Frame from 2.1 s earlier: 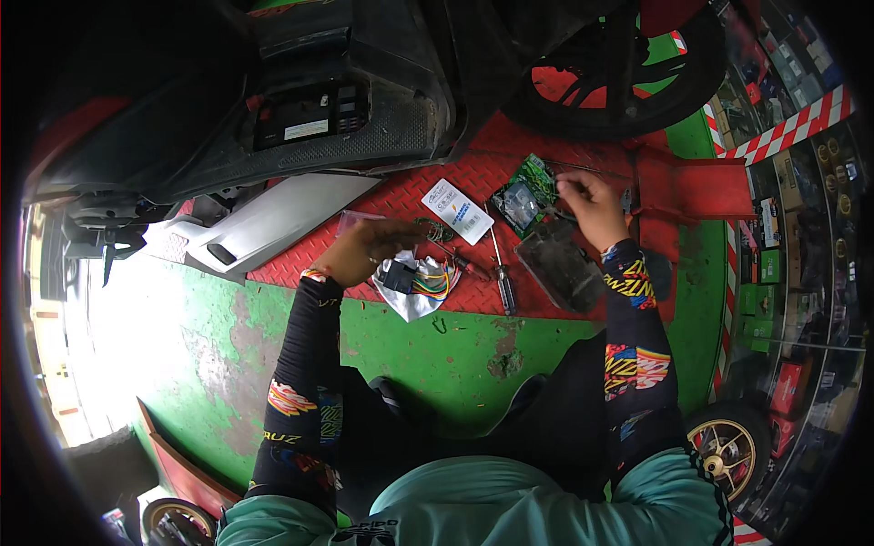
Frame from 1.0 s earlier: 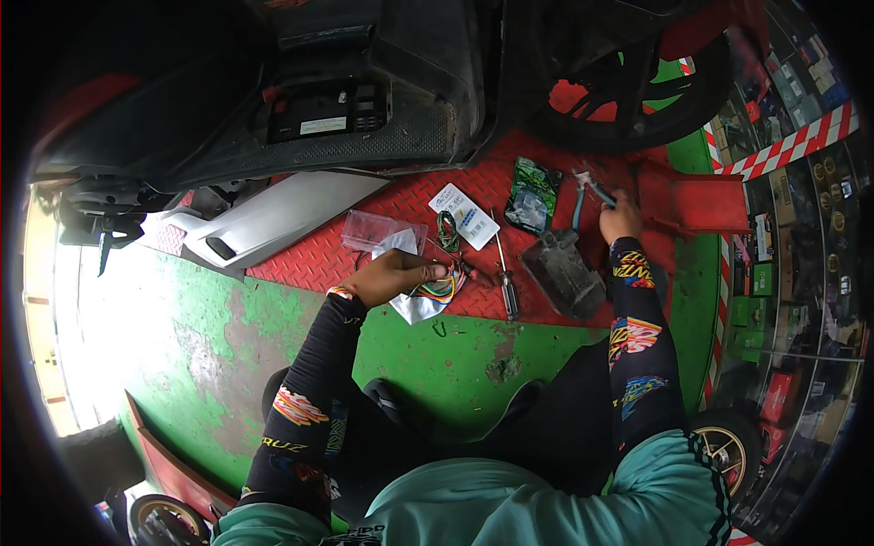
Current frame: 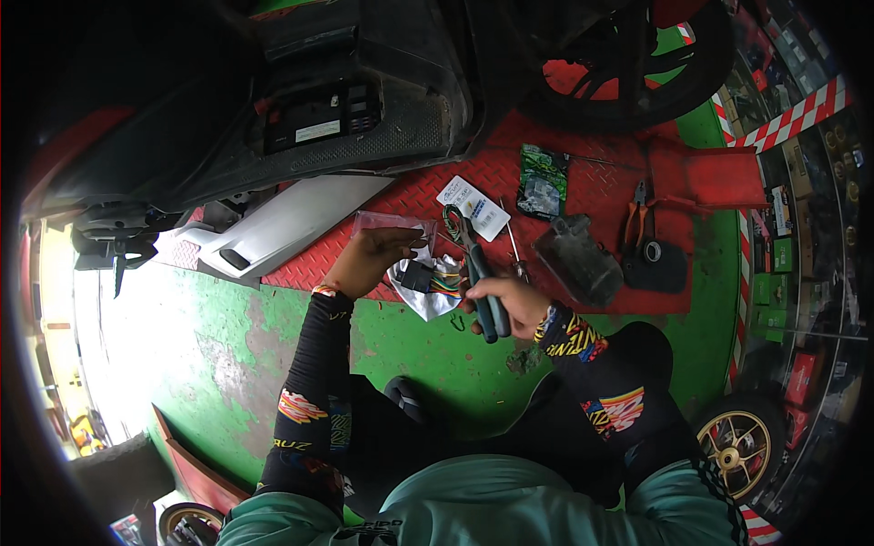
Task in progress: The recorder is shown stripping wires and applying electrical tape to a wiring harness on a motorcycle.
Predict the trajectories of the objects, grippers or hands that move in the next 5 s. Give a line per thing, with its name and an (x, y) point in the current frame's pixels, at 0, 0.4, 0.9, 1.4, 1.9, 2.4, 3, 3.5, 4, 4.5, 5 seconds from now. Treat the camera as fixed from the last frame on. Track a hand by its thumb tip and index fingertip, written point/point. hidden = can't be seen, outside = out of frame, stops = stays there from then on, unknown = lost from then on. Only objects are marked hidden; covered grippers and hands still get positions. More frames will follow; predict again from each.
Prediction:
teal-handled cutting pliers: (479, 277) (455, 288) (450, 285) (451, 284) (462, 258) (455, 267) (541, 189) (604, 213) (603, 218) (603, 226) (603, 226)
short thin black wire: (423, 242) (416, 230) (425, 232) (425, 232) (422, 254) (427, 238) (419, 225) hidden hidden hidden hidden
left hand: (406, 253)/(417, 235) (393, 238)/(403, 229) (397, 233)/(410, 228) (393, 227)/(408, 224) (400, 255)/(413, 246) (421, 242)/(424, 241) (409, 225)/(414, 229) (423, 220)/(430, 215) (267, 175)/(267, 169) unknown
right hand: (472, 292)/(458, 283) (461, 313)/(442, 297) (461, 311)/(435, 298) (458, 310)/(441, 296) (469, 293)/(466, 266) (467, 302)/(459, 275) (542, 223)/(550, 196) (606, 240)/(619, 210) (602, 221)/(623, 199) (627, 220)/(646, 202) (638, 250)/(659, 229)

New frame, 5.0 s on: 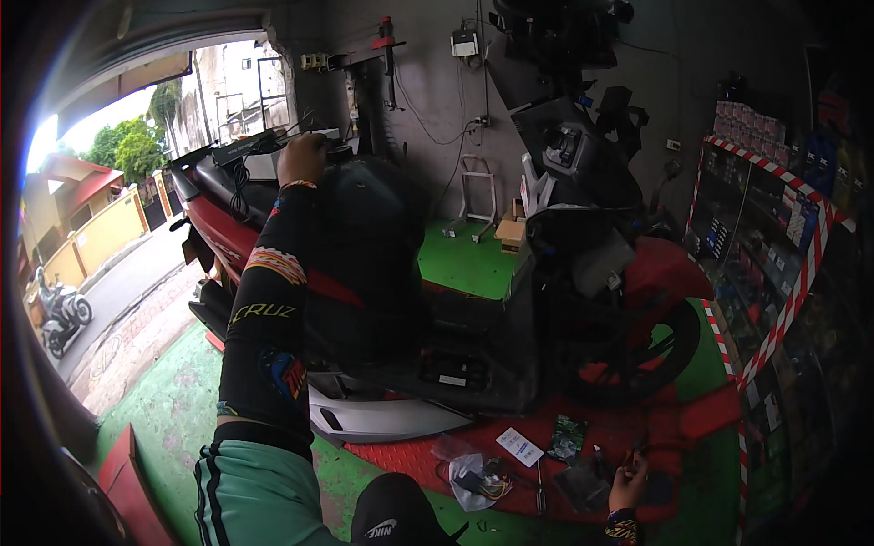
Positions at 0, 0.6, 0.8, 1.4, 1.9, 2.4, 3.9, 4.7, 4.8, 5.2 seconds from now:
black and teal wire stripper: hidden (486, 408) (531, 445) (558, 456) (533, 463) stops
short thin black wire: hidden (452, 431) (512, 463) (525, 448) (520, 459) (519, 459) (500, 484) (497, 486) stops
left hand: (325, 147)/(323, 142) (452, 416)/(452, 402) (518, 459)/(518, 444) (519, 452)/(524, 441) (512, 462)/(516, 459) stops
right hand: (622, 471)/(637, 457) (540, 455)/(532, 427) (547, 442)/(533, 431) (555, 470)/(557, 443) (540, 471)/(543, 445) stops

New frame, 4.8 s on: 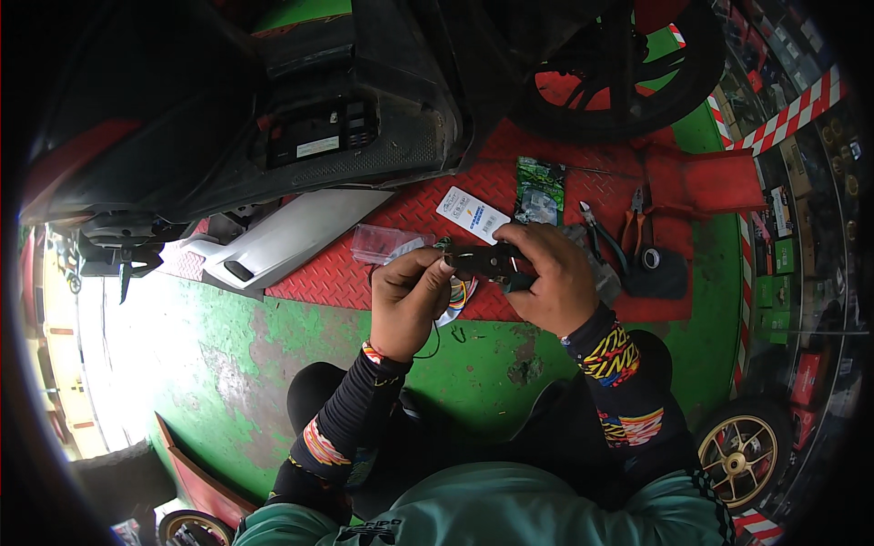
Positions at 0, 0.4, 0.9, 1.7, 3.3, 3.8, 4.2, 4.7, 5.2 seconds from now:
black and teal wire stripper: (489, 261) (489, 264) (489, 262) (513, 261) (501, 299) (539, 247) (534, 251) (511, 259) (493, 265)
short thin black wire: (436, 325) (435, 329) (437, 327) (402, 261) (402, 228) (479, 274) (487, 265) (461, 245) (462, 252)
left hand: (445, 264)/(457, 267) (447, 267)/(455, 262) (448, 263)/(456, 266) (437, 247)/(399, 274) (425, 239)/(420, 229) (435, 256)/(412, 223) (480, 281)/(483, 262) (459, 265)/(463, 253) (452, 281)/(455, 257)
right hand: (509, 278)/(502, 233) (507, 284)/(499, 234) (508, 280)/(501, 233) (503, 298)/(491, 282) (504, 292)/(487, 265) (505, 257)/(504, 249) (504, 256)/(506, 246) (502, 270)/(503, 234) (508, 284)/(499, 233)

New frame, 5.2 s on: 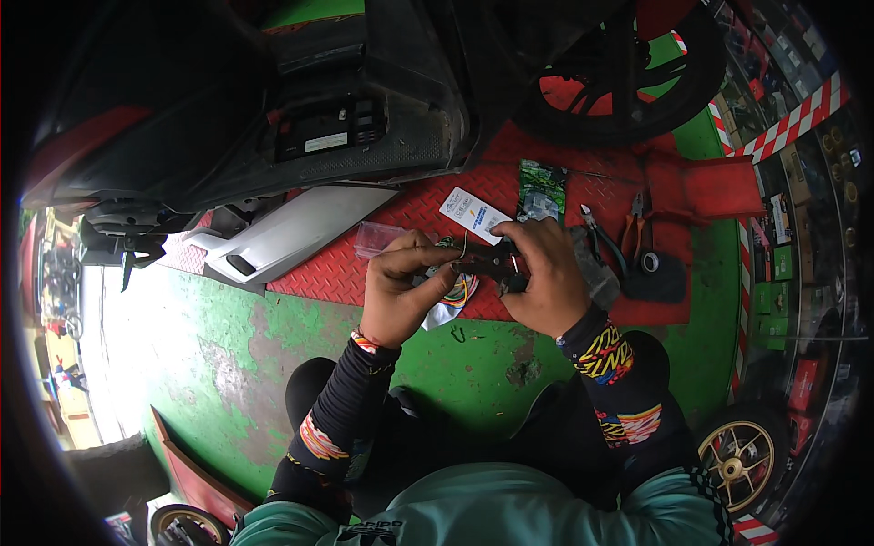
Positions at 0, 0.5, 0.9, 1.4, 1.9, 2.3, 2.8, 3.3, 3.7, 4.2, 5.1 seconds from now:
black and teal wire stripper: (494, 262) (497, 262) (494, 264) (496, 265) (496, 262) (490, 258) (539, 273) (581, 237) (572, 242) (563, 246) (544, 253)
short thin black wire: (464, 248) (462, 248) (461, 249) (464, 250) (463, 250) (460, 242) (413, 266) (402, 231) (429, 249) hidden hidden
black relay with multicolored wiring harness: (457, 289) (457, 289) (457, 289) (457, 289) (457, 289) (457, 289) (457, 289) (457, 289) (457, 289) (457, 289) (440, 291)
left hand: (454, 277)/(457, 254) (450, 274)/(456, 256) (451, 272)/(452, 261) (453, 275)/(454, 267) (451, 273)/(453, 265) (461, 266)/(452, 267) (450, 250)/(407, 283) (393, 222)/(400, 251) (425, 260)/(428, 256) (400, 225)/(404, 230) (412, 252)/(422, 261)
right hand: (509, 282)/(501, 231) (514, 279)/(502, 235) (506, 282)/(501, 245) (504, 284)/(499, 249) (505, 280)/(502, 245) (503, 280)/(503, 249) (527, 290)/(522, 282) (580, 252)/(599, 217) (573, 260)/(598, 228) (512, 255)/(520, 249) (472, 291)/(482, 285)

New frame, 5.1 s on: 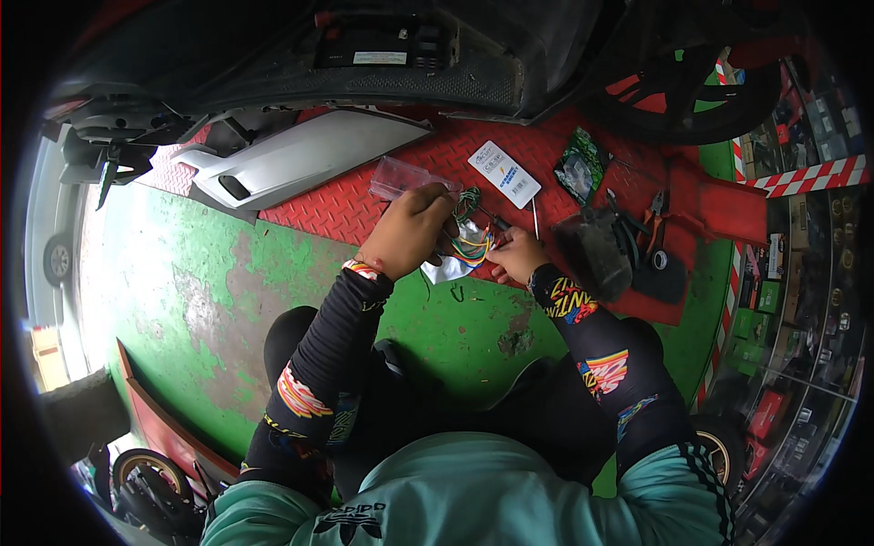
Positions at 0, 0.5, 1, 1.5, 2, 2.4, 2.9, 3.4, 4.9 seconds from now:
short thin black wire: hidden hidden hidden hidden (479, 233) (491, 208) hidden hidden (482, 261)
black relay with multicolored wiring harness: (466, 246) (461, 251) (457, 250) (463, 254) (472, 238) (496, 233) (499, 218) (500, 220) (519, 216)
left hand: (451, 198)/(455, 211) (447, 194)/(452, 211) (448, 202)/(451, 215) (473, 233)/(462, 228) (485, 243)/(463, 218) (503, 242)/(481, 215) (486, 248)/(492, 248) (487, 253)/(491, 248) (495, 217)/(490, 220)
right hand: (485, 251)/(494, 247) (490, 243)/(490, 240) (475, 243)/(481, 244) (466, 244)/(467, 244) (489, 224)/(490, 227) (501, 228)/(506, 228) (507, 250)/(513, 240) (510, 257)/(513, 244) (490, 237)/(520, 202)

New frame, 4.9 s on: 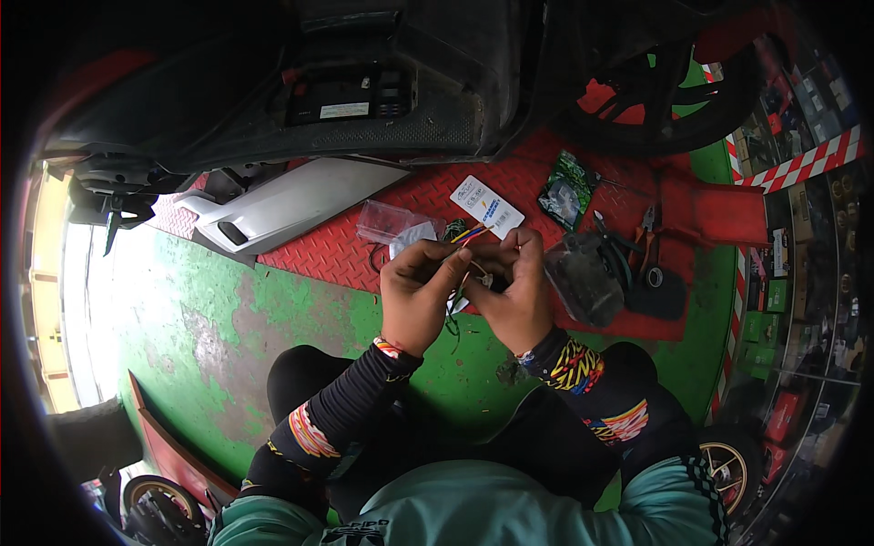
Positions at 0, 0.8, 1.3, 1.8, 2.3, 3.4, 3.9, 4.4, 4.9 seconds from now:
short thin black wire: (455, 300) (446, 238) (453, 231) (434, 326) (442, 321) (423, 329) stops
black relay with multicolored wiring harness: (472, 259) (466, 263) (466, 266) (468, 268) (469, 266) (474, 285) (473, 285) (474, 278) (475, 278)
left hand: (464, 256)/(461, 260) (438, 236)/(451, 237) (437, 245)/(447, 237) (457, 259)/(469, 252) (454, 258)/(460, 243) (452, 267)/(466, 215) (452, 267)/(469, 216) (450, 264)/(464, 209) (458, 261)/(464, 218)
right hand: (463, 276)/(490, 238) (479, 259)/(477, 248) (477, 263)/(476, 252) (491, 254)/(490, 246) (481, 271)/(476, 260) (484, 262)/(479, 256) (488, 262)/(486, 254) (481, 261)/(481, 248) (482, 261)/(489, 242)

